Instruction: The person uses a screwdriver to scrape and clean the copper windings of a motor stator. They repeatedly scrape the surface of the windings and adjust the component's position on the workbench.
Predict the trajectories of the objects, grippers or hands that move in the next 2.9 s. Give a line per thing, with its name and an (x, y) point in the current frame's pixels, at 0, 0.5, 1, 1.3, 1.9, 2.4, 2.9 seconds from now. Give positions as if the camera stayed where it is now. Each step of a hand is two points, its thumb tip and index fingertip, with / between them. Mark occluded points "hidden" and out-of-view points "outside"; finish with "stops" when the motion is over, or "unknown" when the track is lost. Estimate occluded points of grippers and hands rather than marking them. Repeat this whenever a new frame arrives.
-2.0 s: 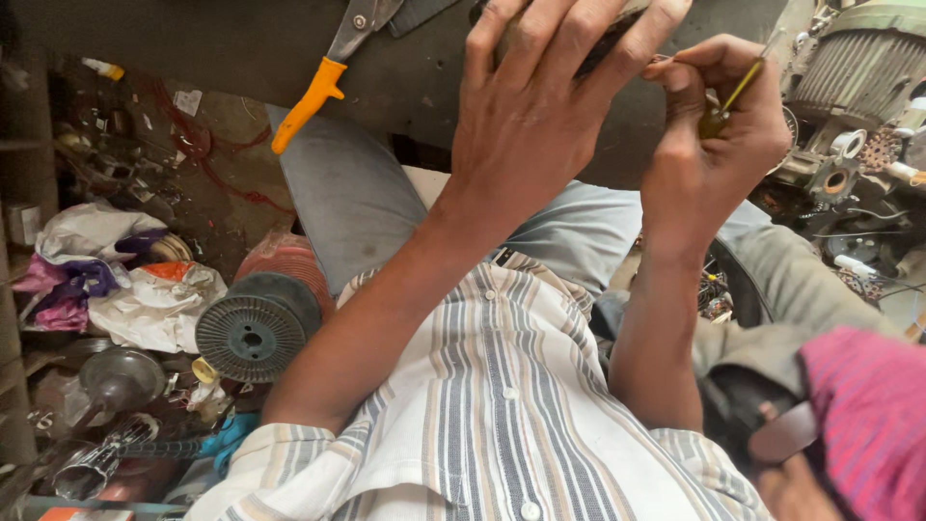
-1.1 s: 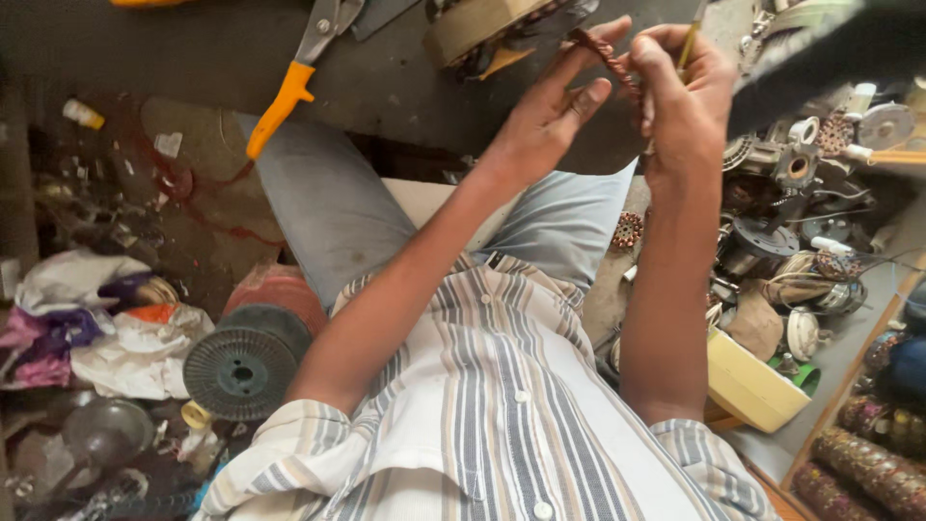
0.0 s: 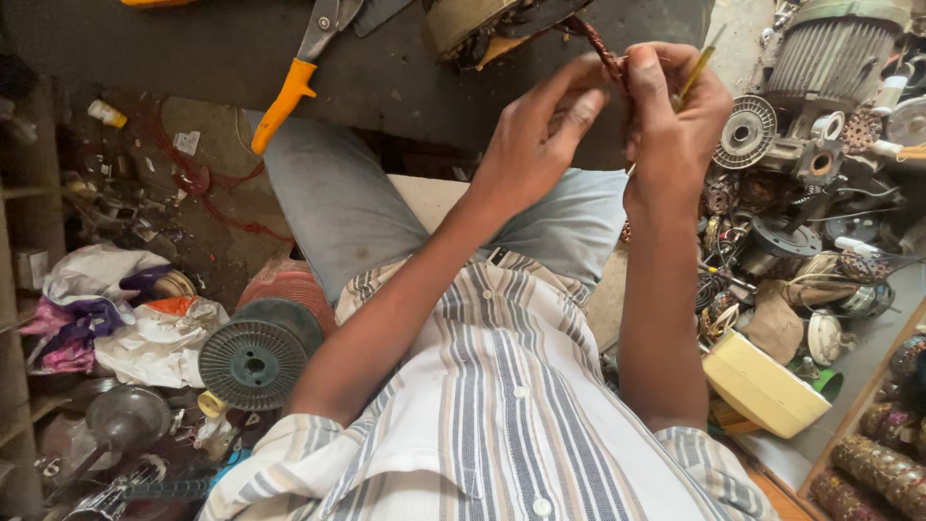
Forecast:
motor stator with copper windings: (485, 20) (502, 14) (478, 14) (491, 13) (495, 10) outside outside
small yellow screwdriver: (689, 84) (682, 104) (617, 127) (664, 118) (688, 71) outside (679, 91)
left hand: (594, 95)/(596, 59) (614, 94)/(624, 79) (578, 97)/(574, 80) (572, 91)/(581, 71) (605, 91)/(608, 78) (611, 90)/(612, 80) (614, 89)/(591, 85)
right hand: (643, 53)/(635, 61) (648, 80)/(638, 85) (593, 91)/(604, 64) (622, 76)/(630, 75) (633, 63)/(642, 47) outside (665, 53)/(656, 35)

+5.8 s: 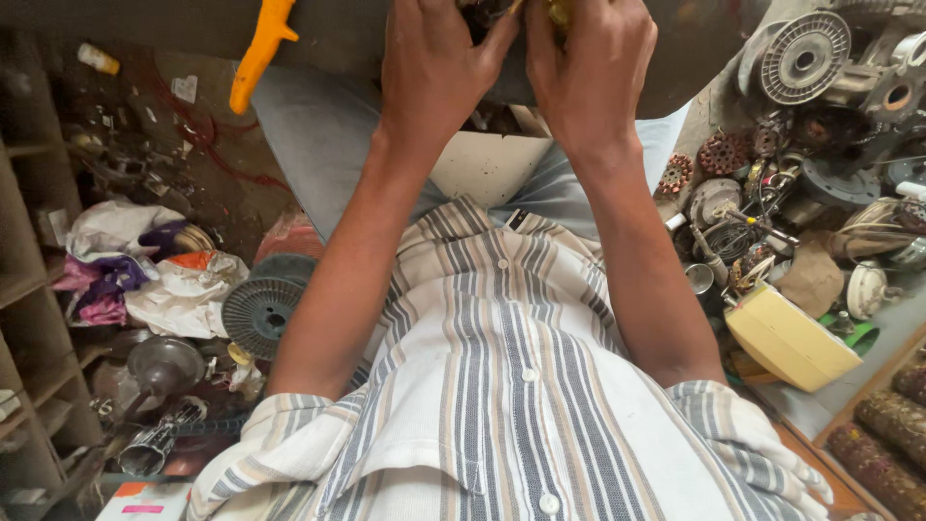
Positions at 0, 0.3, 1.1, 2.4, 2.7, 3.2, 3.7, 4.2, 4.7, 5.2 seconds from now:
motor stator with copper windings: (495, 10) outside outside outside outside outside outside outside outside outside
small yellow screwdriver: (557, 12) (602, 3) outside outside outside (738, 62) (733, 25) outside (719, 37) (757, 2)
left hand: (513, 17)/outside (517, 11)/outside (623, 8)/outside (643, 29)/outside (658, 1)/outside outside/(665, 2) (638, 10)/outside (653, 38)/(665, 20) (660, 29)/outside (641, 44)/(657, 2)
right hand: outside outside outside outside outside (698, 46)/(730, 12) outside outside (703, 23)/outside outside

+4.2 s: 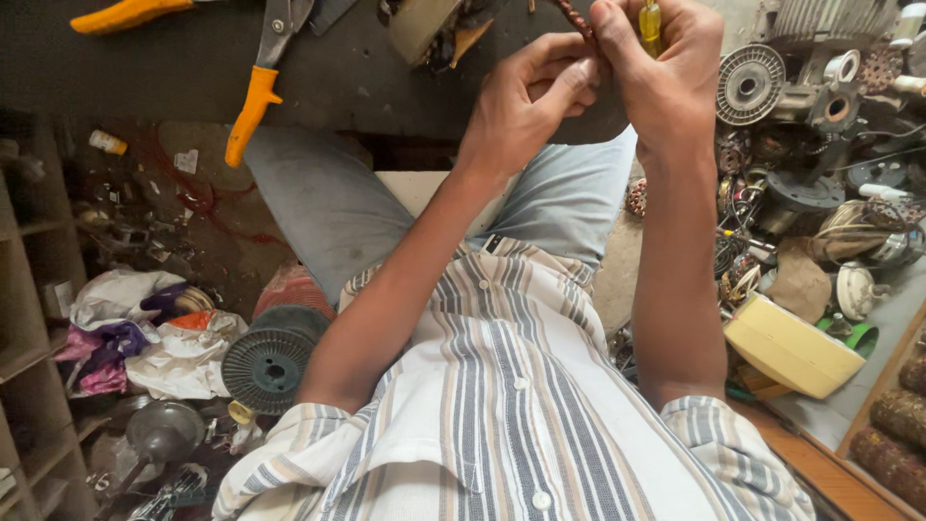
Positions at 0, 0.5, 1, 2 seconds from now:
motor stator with copper windings: (437, 26) (435, 28) (445, 28) (449, 42)
small yellow screwdriver: (650, 22) (627, 55) (658, 27) (663, 135)
left hand: (584, 65)/(593, 50) (579, 54)/(584, 24) (568, 68)/(574, 33) (605, 42)/(609, 29)
right hand: (599, 6)/(599, 26) (612, 46)/(611, 21) (617, 26)/(607, 25) (644, 138)/(629, 122)

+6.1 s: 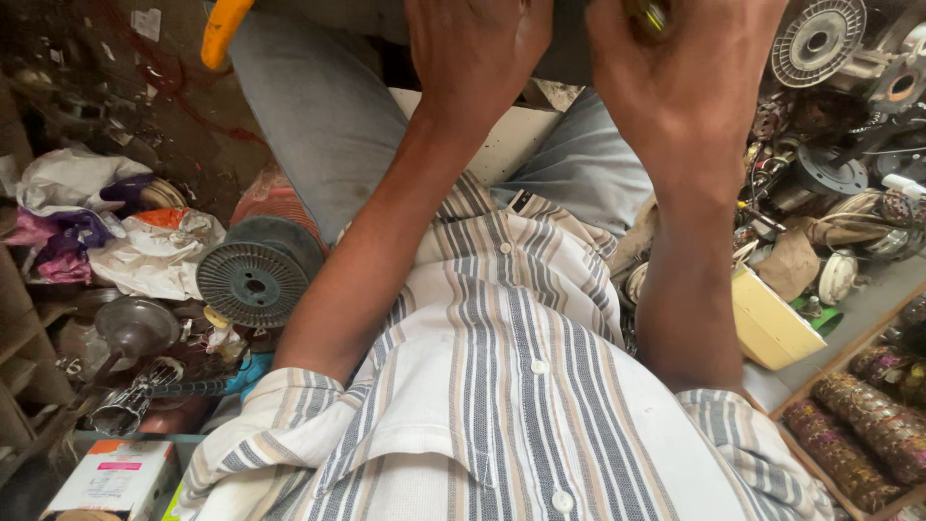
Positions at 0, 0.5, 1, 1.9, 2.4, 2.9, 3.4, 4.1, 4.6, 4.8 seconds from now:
small yellow screwdriver: (651, 17) (644, 8) outside (615, 6) (624, 18) (662, 25) (655, 18) outside outside (689, 1)
right hand: (630, 29)/outside (626, 17)/outside outside outside (612, 9)/outside (645, 7)/outside outside outside outside outside

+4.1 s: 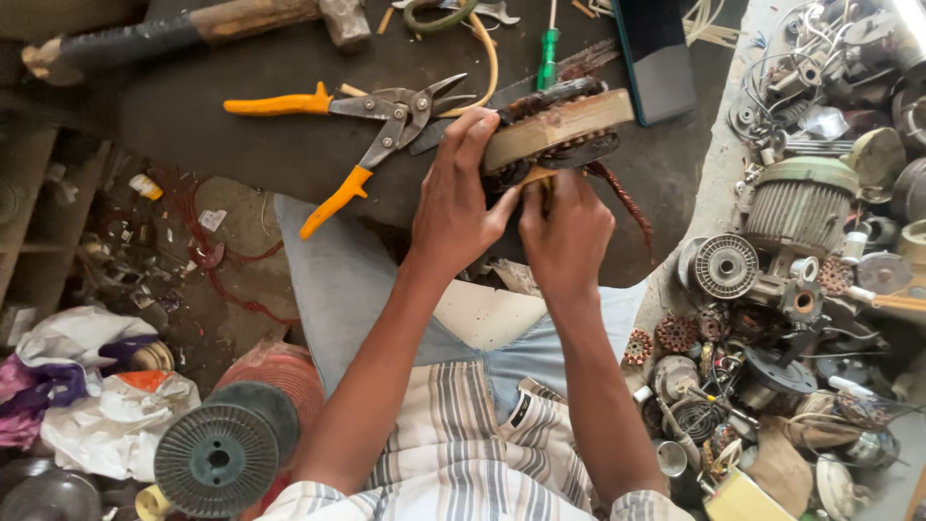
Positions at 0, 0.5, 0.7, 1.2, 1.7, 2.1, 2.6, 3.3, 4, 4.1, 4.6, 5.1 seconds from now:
motor stator with copper windings: (557, 130) (550, 126) (550, 128) (553, 119) (561, 130) (560, 142) (557, 139) (550, 136) (564, 160) (563, 164) (567, 174) (572, 177)
small yellow screwdriver: (550, 195) (566, 213) (590, 218) (631, 229) (717, 197) (670, 222) (719, 249) (685, 228) (691, 226) (699, 250) (657, 251) (678, 259)
left hand: (521, 187)/(489, 113) (519, 183)/(485, 111) (517, 184)/(479, 109) (519, 183)/(483, 105) (618, 235)/(618, 194) (623, 228)/(646, 175) (630, 211)/(629, 198) (608, 218)/(607, 213) (638, 226)/(637, 211) (642, 229)/(635, 218) (633, 224)/(624, 219) (644, 212)/(620, 201)
right hand: (535, 181)/(547, 175) (558, 198)/(556, 179) (578, 194)/(574, 179) (616, 189)/(613, 196) (669, 172)/(673, 171) (648, 193)/(651, 192) (698, 204)/(706, 200) (652, 195)/(650, 192) (665, 207)/(673, 201) (669, 209)/(675, 205) (639, 241)/(646, 212) (657, 218)/(650, 228)

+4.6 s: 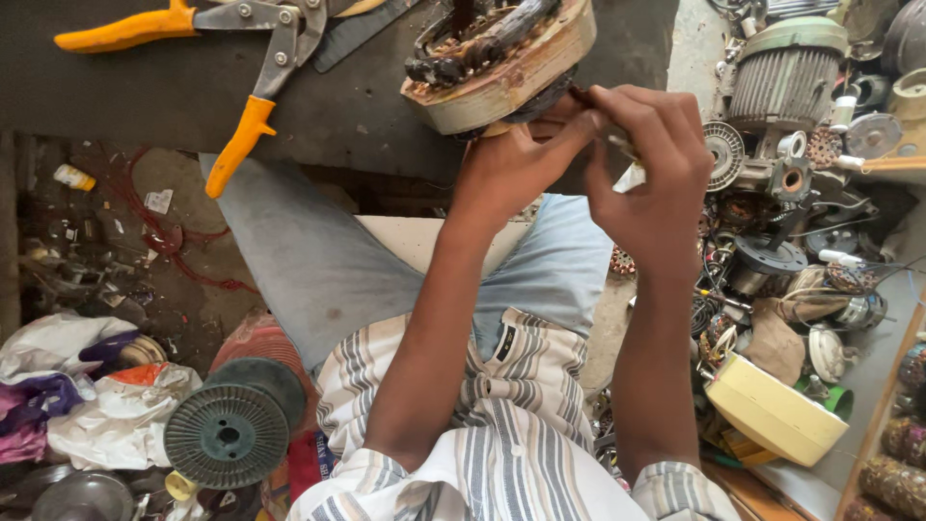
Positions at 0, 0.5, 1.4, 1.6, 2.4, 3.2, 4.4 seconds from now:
motor stator with copper windings: (501, 65) (510, 69) (514, 78) (507, 78) (439, 59) (448, 66) (437, 57)
small yellow screwdriver: (622, 145) (650, 150) (637, 149) (619, 159) (634, 147) (494, 102) (657, 141)
left hand: (591, 116)/(582, 113) (601, 97)/(575, 90) (601, 101)/(582, 116) (598, 102)/(577, 129) (532, 178)/(541, 138) (424, 71)/(425, 55) (417, 60)/(418, 33)
right hand: (599, 136)/(601, 96) (620, 103)/(615, 118) (605, 135)/(592, 147) (615, 125)/(597, 161) (598, 97)/(599, 71) (491, 96)/(490, 53) (616, 73)/(618, 60)

